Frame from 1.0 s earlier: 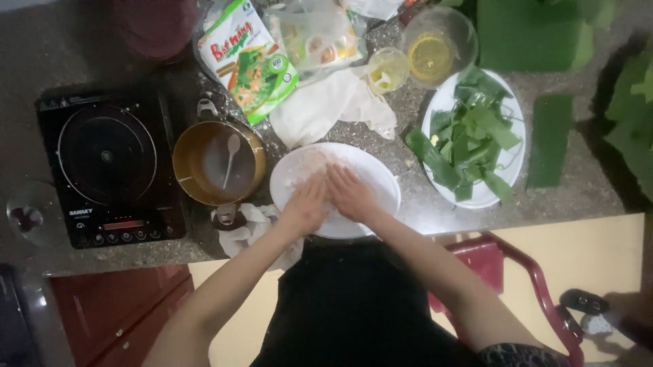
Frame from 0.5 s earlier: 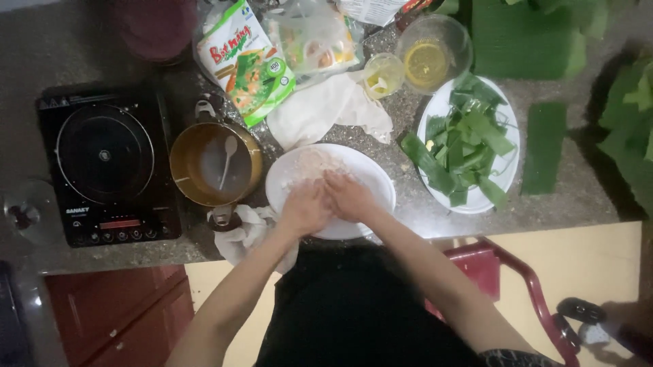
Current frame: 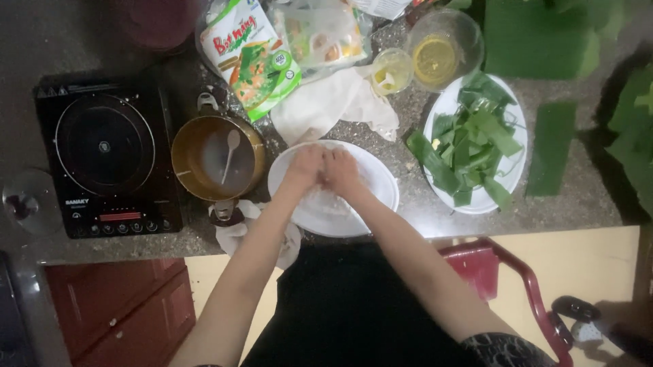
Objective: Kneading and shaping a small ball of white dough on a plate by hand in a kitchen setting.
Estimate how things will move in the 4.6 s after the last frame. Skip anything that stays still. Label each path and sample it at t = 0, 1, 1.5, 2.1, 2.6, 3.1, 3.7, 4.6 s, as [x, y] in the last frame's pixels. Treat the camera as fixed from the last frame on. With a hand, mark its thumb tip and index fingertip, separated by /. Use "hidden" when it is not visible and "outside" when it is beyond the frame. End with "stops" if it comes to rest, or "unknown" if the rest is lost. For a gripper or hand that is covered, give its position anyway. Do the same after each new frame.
white dough: [322, 177] [319, 192] [320, 180] [315, 180] [317, 179] [323, 179] [319, 181] [321, 176]
left hand: [318, 141]/[322, 151] [316, 218]/[314, 175] [323, 238]/[321, 188] [305, 184]/[285, 178] [310, 170]/[311, 167] [329, 226]/[323, 184] [323, 203]/[316, 171] [333, 225]/[325, 180]
right hand: [323, 185]/[326, 156] [315, 208]/[317, 174] [319, 223]/[317, 187] [324, 180]/[344, 168] [320, 185]/[326, 177] [332, 223]/[323, 182] stops

